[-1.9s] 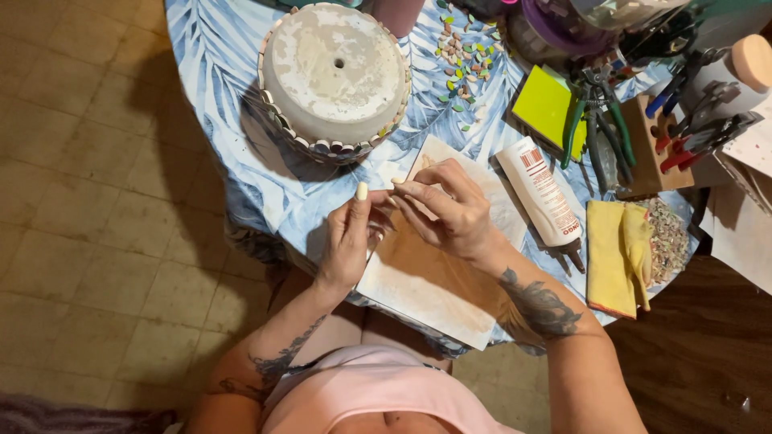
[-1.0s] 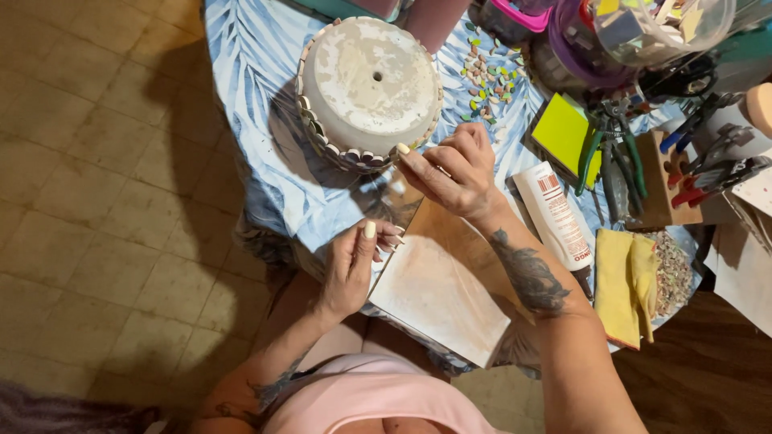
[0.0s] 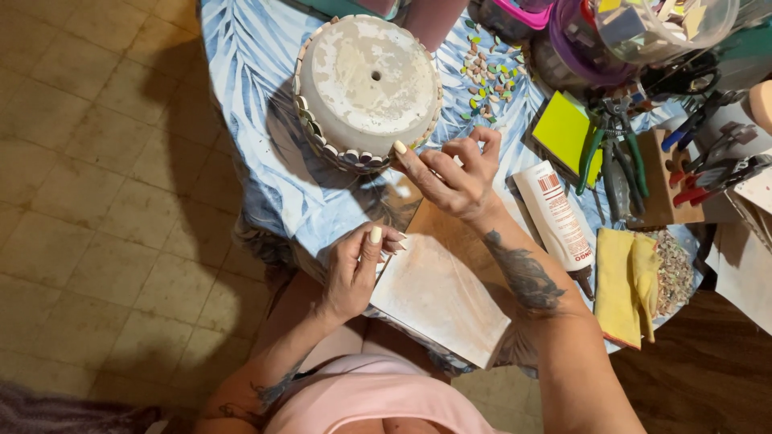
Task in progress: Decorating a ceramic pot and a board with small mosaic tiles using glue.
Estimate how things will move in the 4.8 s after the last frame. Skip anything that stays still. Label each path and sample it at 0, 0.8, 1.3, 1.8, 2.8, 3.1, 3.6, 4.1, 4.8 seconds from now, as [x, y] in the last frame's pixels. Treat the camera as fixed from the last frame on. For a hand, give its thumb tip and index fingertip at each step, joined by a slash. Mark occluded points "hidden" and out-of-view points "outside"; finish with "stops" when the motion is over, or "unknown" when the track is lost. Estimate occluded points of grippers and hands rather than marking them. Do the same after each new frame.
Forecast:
small yellow-green mosaic tile: [393, 152] [396, 156] [395, 156] [399, 151] [396, 153] [394, 152] [409, 141] stops
left hand: [374, 230]/[399, 237] [381, 234]/[403, 242] [384, 235]/[405, 243] [385, 237]/[408, 244] [390, 238]/[408, 244] [388, 239]/[409, 246] [393, 237]/[414, 242] [398, 233]/[408, 227] [407, 227]/[416, 217]
right hand: [401, 153]/[402, 150] [400, 189]/[400, 154] [406, 177]/[403, 153] [431, 173]/[411, 171] [430, 172]/[410, 165] [430, 168]/[410, 164] [438, 175]/[418, 167] [580, 101]/[571, 92] [527, 84]/[523, 78]

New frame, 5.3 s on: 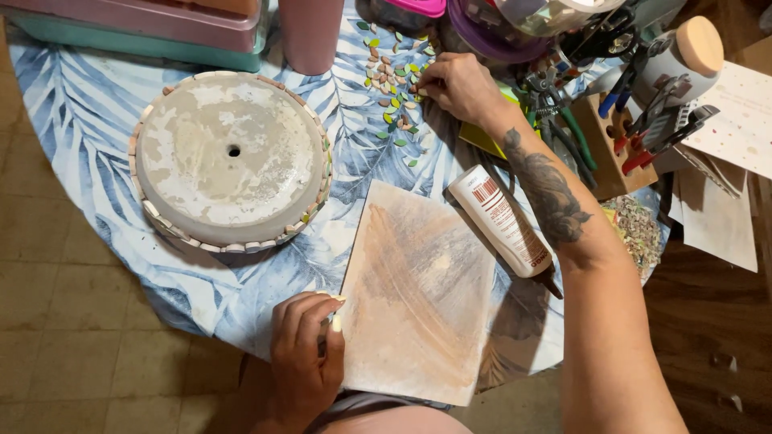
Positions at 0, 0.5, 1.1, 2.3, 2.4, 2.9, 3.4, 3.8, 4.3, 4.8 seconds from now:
small green leaf-shaped mosaic tile: [422, 92] [416, 102] [418, 264] [421, 337] [421, 341] hidden hidden hidden hidden hidden
left hand: [330, 323]/[339, 304] [329, 324]/[331, 302] [422, 315]/[413, 287] [419, 347]/[422, 336] [419, 351]/[424, 338] [420, 426]/[416, 385] outside/[412, 385] outside/[414, 382] outside/[410, 382] outside/[410, 390]
right hand: [422, 89]/[420, 84] [413, 98]/[426, 107] [428, 268]/[426, 263] [420, 331]/[421, 346] [423, 335]/[422, 343] [452, 368]/[461, 369] [393, 289]/[404, 288] [413, 313]/[422, 317] [445, 354]/[458, 359] [373, 262]/[385, 261]

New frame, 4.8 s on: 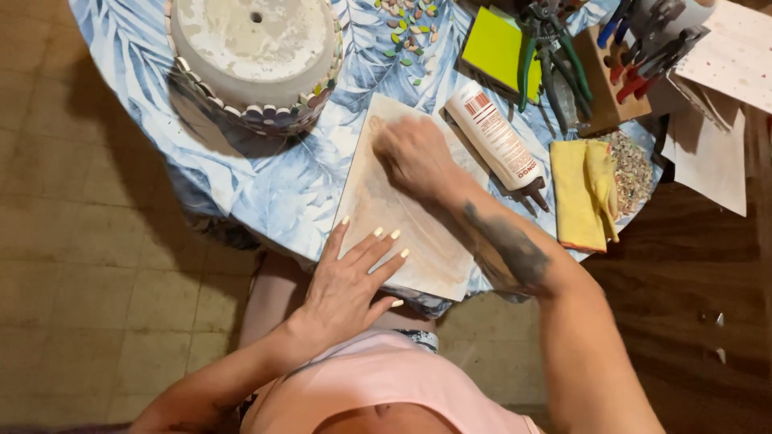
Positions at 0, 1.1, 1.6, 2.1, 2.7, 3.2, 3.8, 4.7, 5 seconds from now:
left hand: [398, 303]/[404, 259] [397, 302]/[403, 257] [402, 304]/[406, 258] [434, 244]/[444, 218] [433, 242]/[440, 228] [418, 280]/[412, 244] [418, 292]/[412, 243] [418, 294]/[411, 242] [414, 297]/[408, 245]
right hand: [374, 149]/[386, 152] [428, 251]/[441, 248] [410, 222]/[420, 218] [455, 230]/[446, 244] [447, 227]/[440, 241] [420, 216]/[432, 216] [447, 251]/[454, 252] [396, 182]/[401, 183] [396, 190]/[404, 189]

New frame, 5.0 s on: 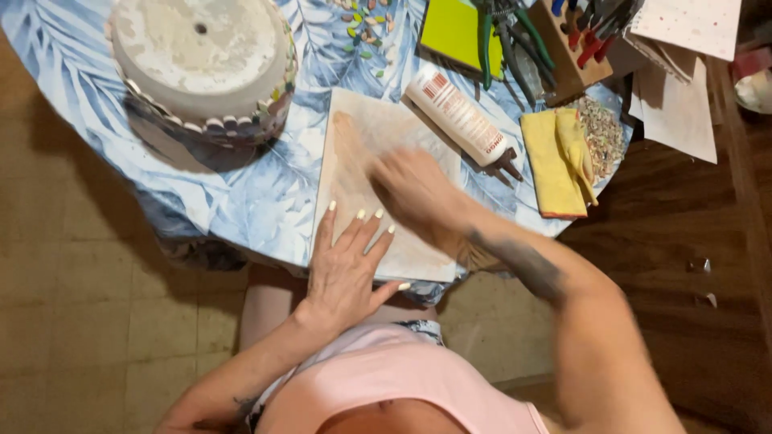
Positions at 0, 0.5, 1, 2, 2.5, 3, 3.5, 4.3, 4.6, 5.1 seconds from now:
left hand: [403, 285]/[391, 236] [403, 285]/[389, 234] [409, 245]/[403, 213] [416, 228]/[417, 221] [409, 248]/[397, 216] [397, 262]/[387, 226] [414, 236]/[410, 206] [416, 228]/[416, 218] [414, 235]/[415, 219] [400, 266]/[388, 230]
right hand: [372, 183]/[379, 181] [330, 116]/[336, 111] [449, 232]/[456, 236] [427, 213]/[426, 227] [433, 223]/[442, 225] [343, 112]/[357, 118] [444, 221]/[450, 223] [422, 205]/[417, 224] [422, 206]/[423, 229] [359, 154]/[370, 153]

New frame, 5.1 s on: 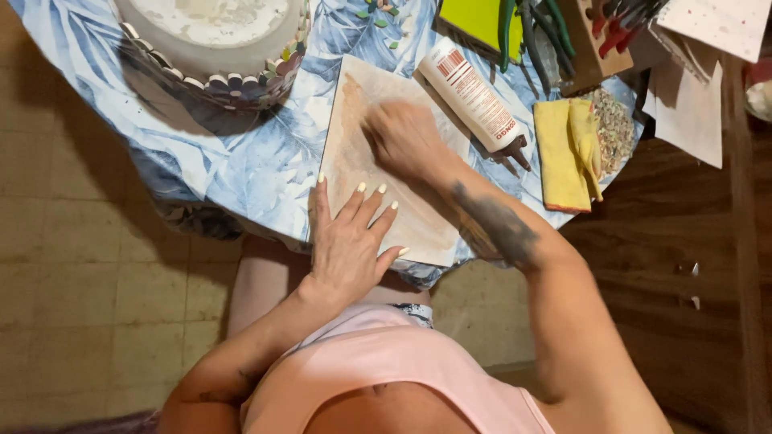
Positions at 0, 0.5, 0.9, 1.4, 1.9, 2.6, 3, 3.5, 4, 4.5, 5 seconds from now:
left hand: [402, 248]/[392, 211] [401, 255]/[391, 209] [405, 258]/[391, 211] [420, 236]/[409, 196] [413, 220]/[419, 195] [409, 218]/[416, 197] [410, 221]/[413, 198] [390, 253]/[384, 219] [391, 257]/[384, 219] [389, 260]/[383, 221] [392, 264]/[382, 221]
right hand: [367, 130]/[379, 129] [427, 215]/[436, 215] [347, 110]/[360, 108] [442, 201]/[446, 219] [418, 191]/[415, 216] [422, 191]/[410, 216] [415, 199]/[413, 219] [362, 159]/[373, 162] [424, 237]/[434, 237] [366, 171]/[376, 171] [346, 114]/[356, 112]

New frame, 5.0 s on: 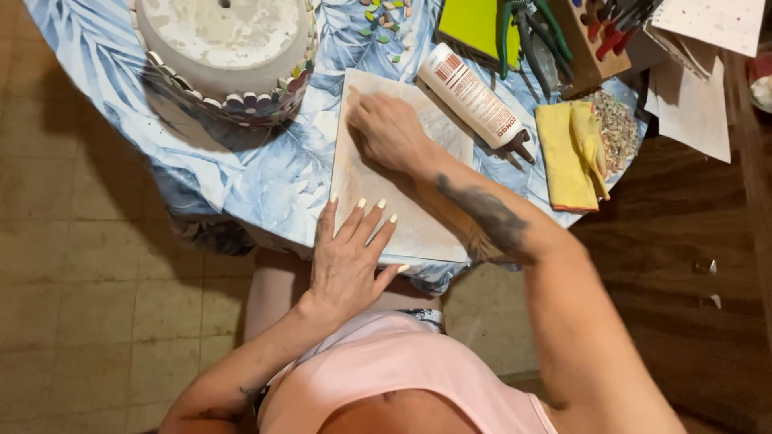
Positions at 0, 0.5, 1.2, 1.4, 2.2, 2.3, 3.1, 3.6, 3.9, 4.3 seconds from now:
left hand: [403, 266]/[392, 224] [418, 233]/[417, 205] [431, 205]/[442, 190] [427, 207]/[435, 190] [417, 254]/[402, 207] [417, 254]/[402, 207] [414, 262]/[403, 205] [413, 264]/[405, 206] stops
right hand: [353, 124]/[363, 122] [464, 207]/[458, 206] [442, 190]/[439, 208] [438, 194]/[440, 207] [381, 147]/[387, 153] [415, 188]/[423, 196] [445, 217]/[448, 224] [385, 144]/[388, 146] [441, 214]/[447, 222] [380, 138]/[388, 143]

